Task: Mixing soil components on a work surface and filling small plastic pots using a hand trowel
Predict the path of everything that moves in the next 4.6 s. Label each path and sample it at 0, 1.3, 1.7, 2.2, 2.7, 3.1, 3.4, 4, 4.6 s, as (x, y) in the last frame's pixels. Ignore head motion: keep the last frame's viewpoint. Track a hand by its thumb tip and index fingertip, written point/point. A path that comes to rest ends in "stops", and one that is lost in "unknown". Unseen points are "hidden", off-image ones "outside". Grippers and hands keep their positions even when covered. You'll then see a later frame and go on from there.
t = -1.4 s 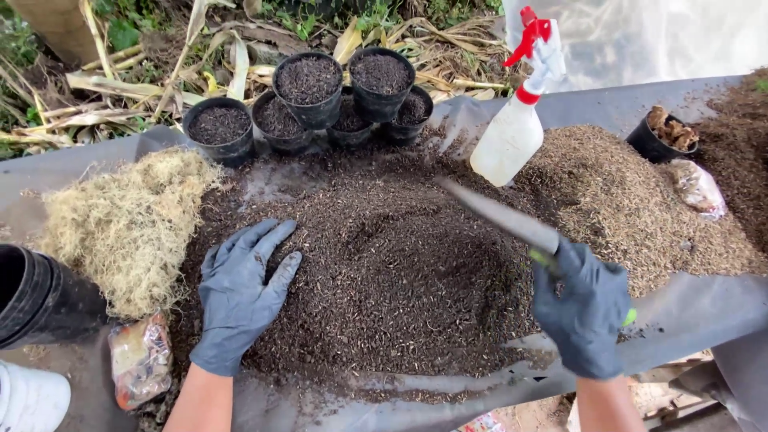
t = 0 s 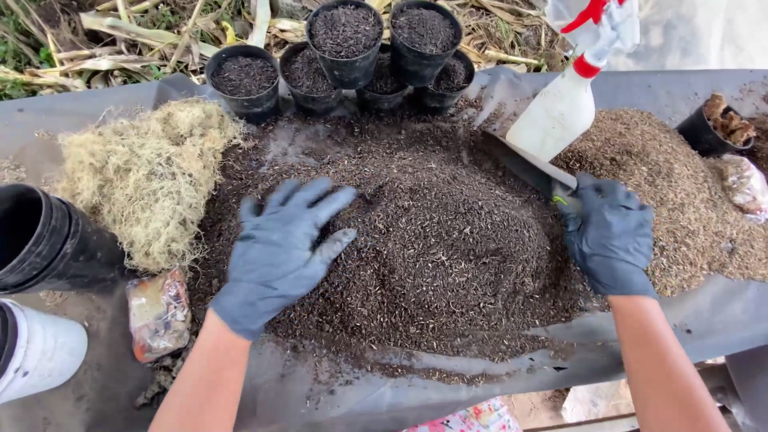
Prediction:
pile of dark soil mix: (426, 246) (390, 261) (379, 251) (374, 256) (405, 237) (397, 275) (382, 266) (392, 248) (394, 250)
left hand: (357, 235)/(350, 187) (318, 183)/(313, 176) (282, 173)/(276, 172) (271, 180)/(273, 171) (258, 179)/(253, 161) (299, 191)/(287, 174) (314, 197)/(305, 182) (389, 274)/(371, 178) (343, 227)/(325, 190)
right hand: (561, 198)/(581, 193) (350, 239)/(340, 185) (398, 200)/(384, 175) (387, 239)/(362, 202) (287, 328)/(262, 300) (382, 224)/(332, 223) (403, 201)/(388, 173) (370, 239)/(355, 236) (432, 197)/(437, 201)

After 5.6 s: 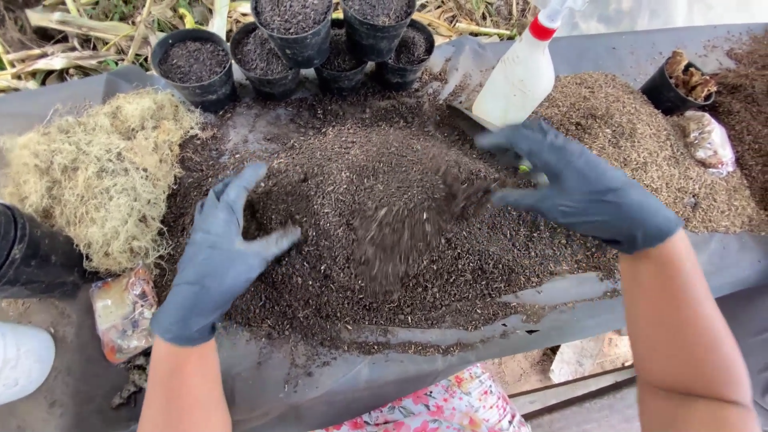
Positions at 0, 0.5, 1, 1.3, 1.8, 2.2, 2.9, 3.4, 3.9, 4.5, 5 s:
pile of dark soil mix: (378, 222) (371, 220) (360, 227) (349, 234) (350, 218) (344, 217) (342, 233) (373, 224) (361, 231) (374, 228) (372, 229)
left hand: (300, 234)/(268, 160) (335, 311)/(258, 192) (333, 306)/(257, 189) (314, 289)/(245, 191) (231, 237)/(190, 188) (205, 222)/(160, 191) (314, 264)/(261, 185) (341, 214)/(359, 160) (322, 172)/(324, 147) (374, 177)/(357, 131) (311, 168)/(301, 133)
right hand: (496, 208)/(473, 147) (456, 274)/(483, 182) (421, 179)/(418, 179) (392, 181)/(373, 163) (379, 303)/(342, 315) (292, 300)/(250, 272) (365, 246)/(350, 186) (382, 215)/(348, 175) (380, 148)/(377, 137) (363, 173)/(367, 149) (359, 182)/(341, 152)

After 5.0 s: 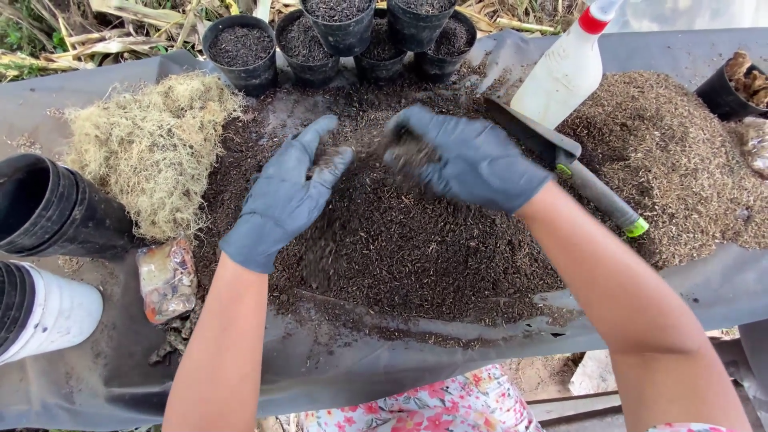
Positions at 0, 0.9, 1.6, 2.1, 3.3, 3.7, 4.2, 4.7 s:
hand trowel with grey and green handle: (563, 158) (563, 158) (563, 158) (561, 155) (579, 218) (596, 170) (559, 188) (471, 126)
left hand: (347, 151)/(338, 117) (324, 176)/(324, 166) (367, 216)/(355, 155) (342, 214)/(343, 173) (308, 208)/(312, 166) (308, 210)/(314, 167) (314, 209)/(317, 168) (298, 183)/(301, 149)
right hand: (392, 167)/(376, 138) (431, 170)/(411, 146) (441, 196)/(432, 145) (552, 171)/(580, 157) (570, 231)/(588, 243) (591, 180)/(616, 172) (542, 205)/(564, 190) (480, 145)/(484, 129)

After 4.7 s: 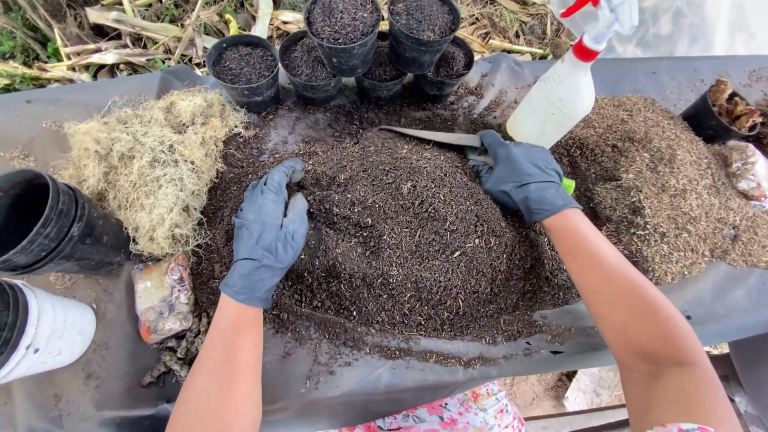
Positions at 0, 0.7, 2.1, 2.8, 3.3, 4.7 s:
hand trowel with grey and green handle: (470, 144) (492, 207) (461, 122) (505, 172) (519, 188) (517, 187)
pile of dark soil mix: (402, 228) (402, 228) (402, 228) (402, 228) (397, 240) (385, 253)
left hand: (301, 199)/(305, 166) (385, 254)/(376, 175) (307, 240)/(236, 203) (278, 258)/(214, 224) (288, 207)/(247, 171) (318, 169)/(302, 168)
right hand: (480, 163)/(483, 147) (532, 207)/(502, 201) (468, 146)/(479, 132) (504, 178)/(512, 171) (537, 203)/(534, 190) (525, 198)/(529, 184)

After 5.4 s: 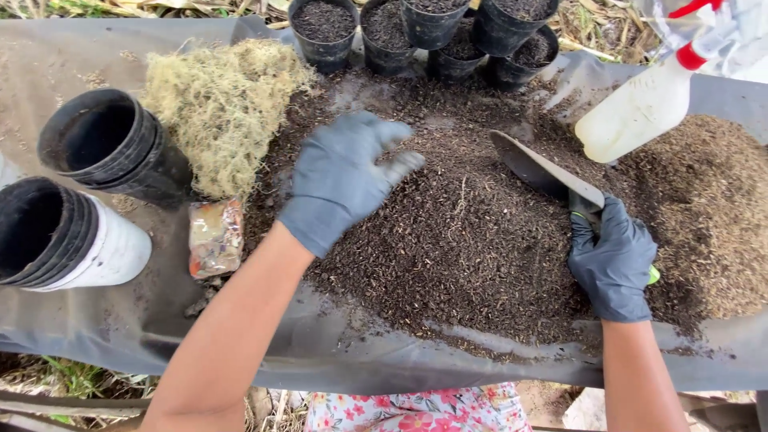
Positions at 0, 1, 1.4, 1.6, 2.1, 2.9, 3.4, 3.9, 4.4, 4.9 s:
hand trowel with grey and green handle: (581, 196) (581, 197) (580, 197) (581, 197) (520, 210) (576, 202) (558, 161) (630, 180) (660, 276) (644, 192)
left hand: (418, 155)/(409, 131) (456, 191)/(461, 182) (235, 76)/(224, 28) (324, 136)/(280, 92) (357, 154)/(368, 125) (340, 162)/(357, 148) (402, 133)/(396, 110) (377, 153)/(378, 119) (371, 179)/(369, 142) (368, 175)/(370, 139)
right hand: (585, 207)/(591, 191) (583, 209)/(593, 194) (581, 210)/(592, 196) (584, 210)/(589, 189) (529, 218)/(541, 209) (577, 205)/(594, 243) (557, 190)/(563, 180) (627, 193)/(638, 178) (653, 281)/(667, 313) (626, 205)/(653, 212)

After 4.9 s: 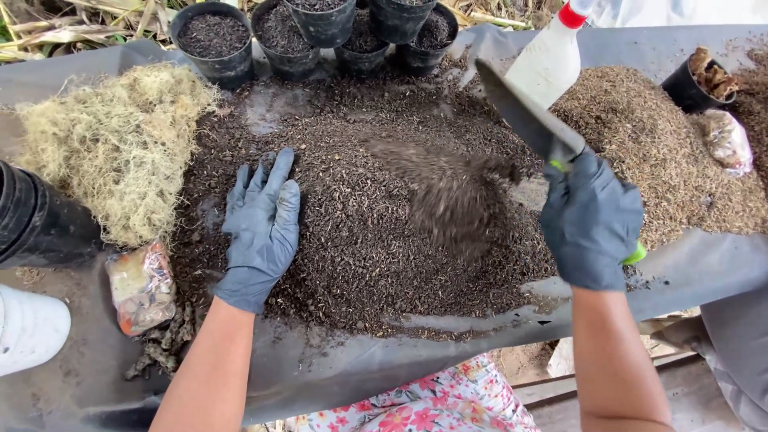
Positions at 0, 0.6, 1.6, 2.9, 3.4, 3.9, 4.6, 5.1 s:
hand trowel with grey and green handle: (560, 149) (479, 128) (468, 171) (436, 343) (406, 263) (514, 282) (534, 183) (452, 196)
pile of dark soil mix: (396, 216) (383, 217) (369, 232) (369, 232) (367, 213) (383, 217) stops
left hand: (294, 186)/(289, 148) (262, 185)/(256, 153) (281, 192)/(280, 131) (214, 172)/(237, 139) (255, 175)/(281, 150) (319, 203)/(315, 160) (303, 182)/(293, 145) (313, 212)/(297, 158)
right hand: (547, 164)/(572, 165) (484, 154)/(489, 135) (468, 178)/(470, 134) (446, 354)/(437, 318) (417, 275)/(419, 244) (528, 287)/(525, 270) (530, 192)/(544, 195) (482, 198)/(462, 180)

